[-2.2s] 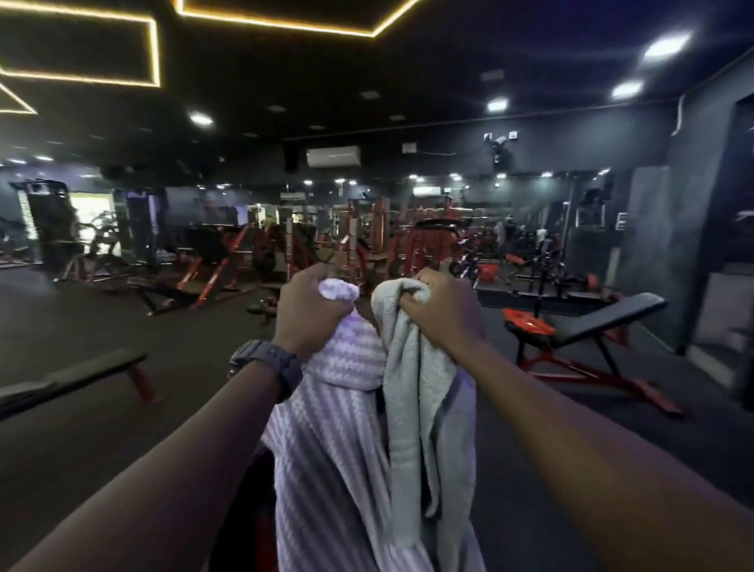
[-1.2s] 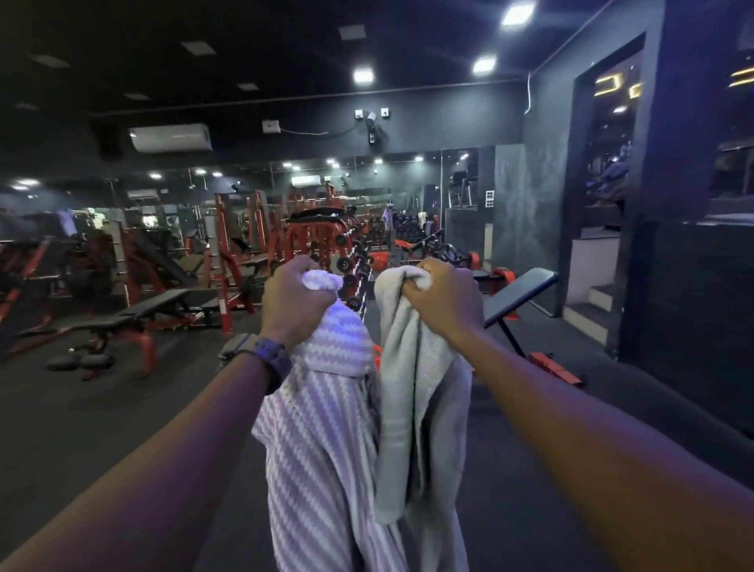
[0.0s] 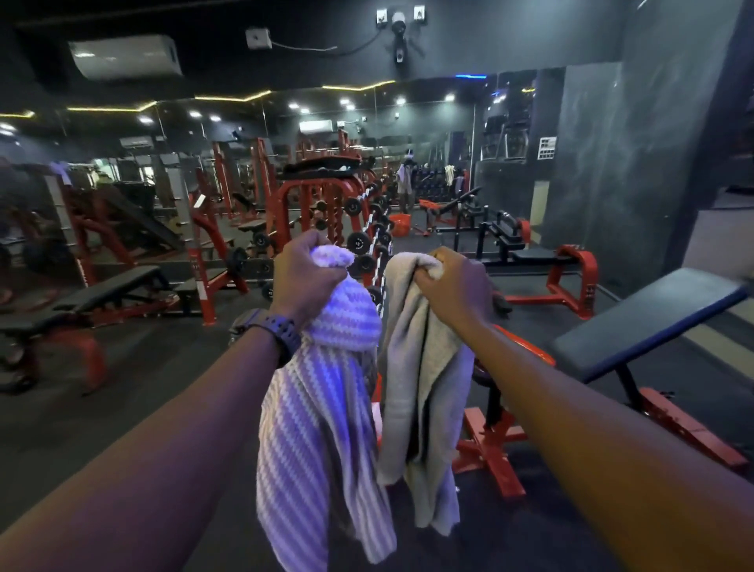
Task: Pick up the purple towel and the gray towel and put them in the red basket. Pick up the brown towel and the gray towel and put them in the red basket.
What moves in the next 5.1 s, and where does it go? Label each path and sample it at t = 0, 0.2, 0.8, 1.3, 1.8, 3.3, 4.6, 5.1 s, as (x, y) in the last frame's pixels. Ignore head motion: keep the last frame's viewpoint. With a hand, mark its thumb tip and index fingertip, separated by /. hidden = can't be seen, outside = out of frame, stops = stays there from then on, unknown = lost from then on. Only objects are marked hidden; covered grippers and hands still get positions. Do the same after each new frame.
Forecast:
purple and white striped towel: (324, 407) (339, 350) (351, 314) (363, 331) (376, 391) hidden hidden hidden
plain gray towel: (422, 383) (406, 336) (383, 311) (386, 339) (380, 418) hidden hidden hidden
left hand: (340, 270)/(328, 262) (351, 259)/(342, 252) (366, 270)/(361, 267) (375, 313)/(371, 309) (372, 413)/(373, 396) (385, 181)/(388, 187) (392, 253)/(396, 289) (383, 304)/(380, 374)
right hand: (419, 268)/(429, 266) (401, 255)/(407, 254) (381, 271)/(386, 273) (386, 322)/(389, 325) (381, 402)/(383, 397) (423, 181)/(416, 191) (314, 415)/(322, 432) outside

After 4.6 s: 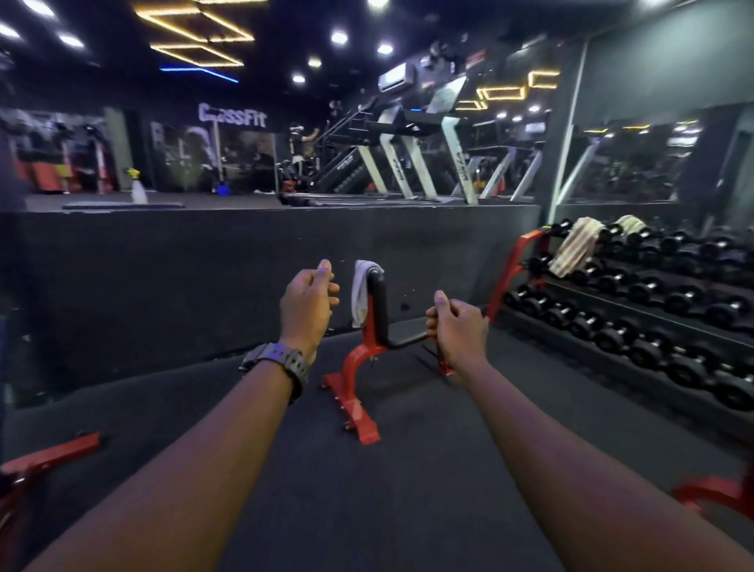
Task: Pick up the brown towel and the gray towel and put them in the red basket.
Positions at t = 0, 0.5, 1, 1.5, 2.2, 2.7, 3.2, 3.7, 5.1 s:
left hand: (322, 262)/(336, 282) (412, 246)/(424, 264) (472, 223)/(482, 239) (531, 202)/(538, 215) (534, 194)/(538, 202) (557, 195)/(560, 201) (563, 193)/(565, 198) (574, 195)/(576, 200) (579, 210)/(581, 213)
right hand: (438, 291)/(426, 319) (522, 276)/(507, 300) (570, 247)/(553, 267) (606, 220)/(593, 234) (576, 204)/(569, 213) (594, 202)/(588, 209) (594, 201)/(589, 207) (601, 200)/(597, 206) (580, 222)/(588, 222)

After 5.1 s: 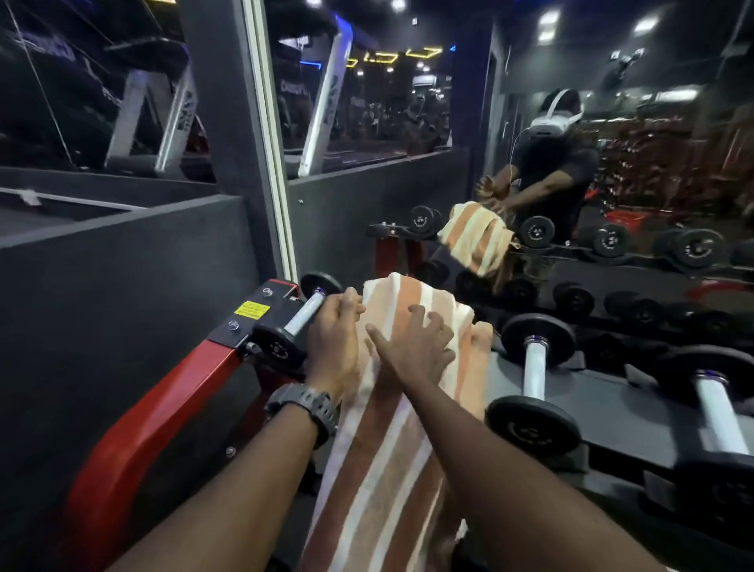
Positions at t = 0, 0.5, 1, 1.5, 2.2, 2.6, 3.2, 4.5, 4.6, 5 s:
brown and white striped towel: (395, 407) (378, 377) outside hidden hidden hidden hidden hidden hidden hidden
left hand: (348, 289)/(365, 303) (251, 242)/(276, 259) unknown
right hand: (370, 331)/(409, 316) (339, 248)/(344, 249) unknown

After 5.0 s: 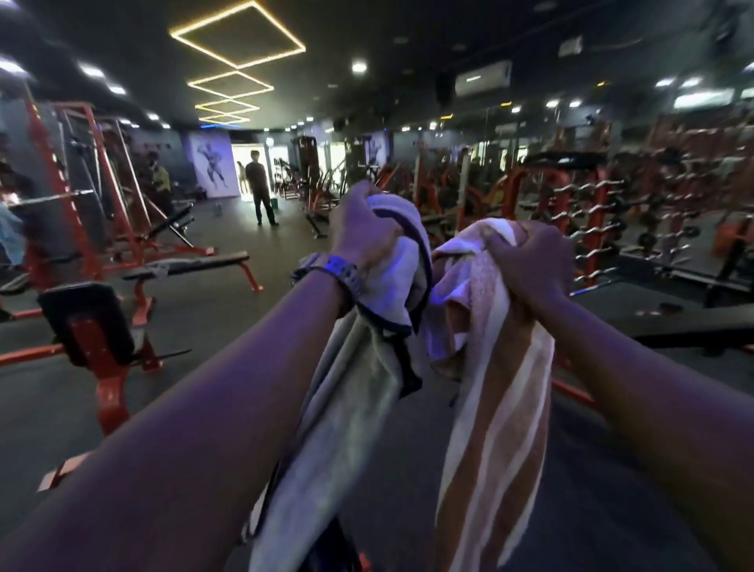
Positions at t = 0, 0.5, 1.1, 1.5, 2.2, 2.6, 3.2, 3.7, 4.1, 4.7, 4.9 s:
brown and white striped towel: (489, 383) (636, 280) (570, 240) (532, 229) (477, 210) (461, 205) (455, 206) (457, 263) (462, 295) (459, 254) (459, 254)
gray towel with black trim: (359, 360) (505, 275) (510, 237) (482, 229) (452, 217) (449, 206) (454, 215) (453, 285) (449, 311) (452, 276) (452, 276)
left hand: (390, 221)/(387, 204) (497, 187)/(495, 171) (489, 194)/(487, 182) (473, 191)/(473, 181) (447, 194)/(447, 186) (451, 195)/(451, 189) (459, 218)/(457, 214) (459, 283)/(462, 280) (460, 319)/(462, 311) (462, 263)/(463, 264) (450, 221)/(451, 222)
right hand: (495, 227)/(511, 234) (591, 180)/(600, 195) (550, 182)/(556, 191) (527, 182)/(532, 189) (478, 186)/(483, 192) (473, 189)/(476, 195) (471, 216)/(474, 219) (467, 282)/(470, 283) (464, 313)/(467, 312) (469, 270)/(468, 273) (463, 227)/(460, 230)

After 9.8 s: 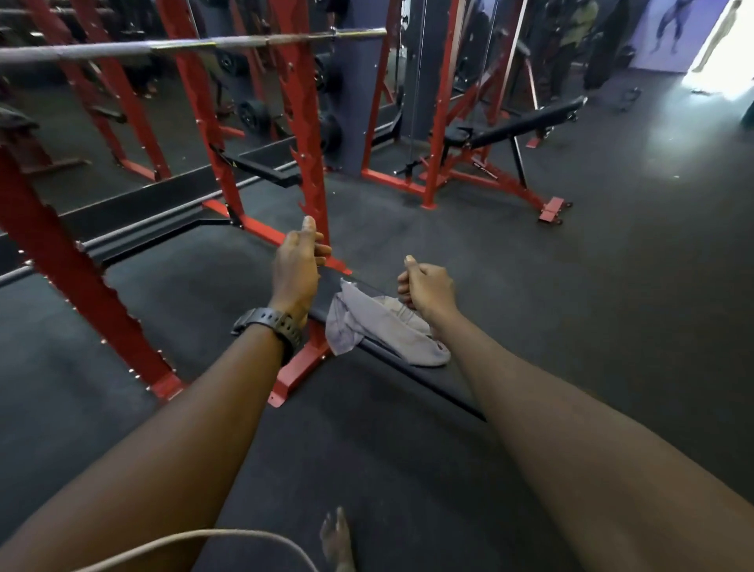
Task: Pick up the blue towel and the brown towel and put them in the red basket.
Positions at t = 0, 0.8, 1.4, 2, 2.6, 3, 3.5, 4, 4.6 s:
plain grayish-brown towel: (379, 324) (379, 324) (343, 265) (177, 109) outside outside outside outside outside
left hand: (308, 217)/(326, 238) (342, 248)/(350, 259) (298, 205)/(306, 217) outside outside outside outside outside outside
right hand: (406, 256)/(397, 283) (362, 288)/(369, 295) (330, 246)/(328, 240) (114, 65)/(106, 52) outside outside outside outside outside

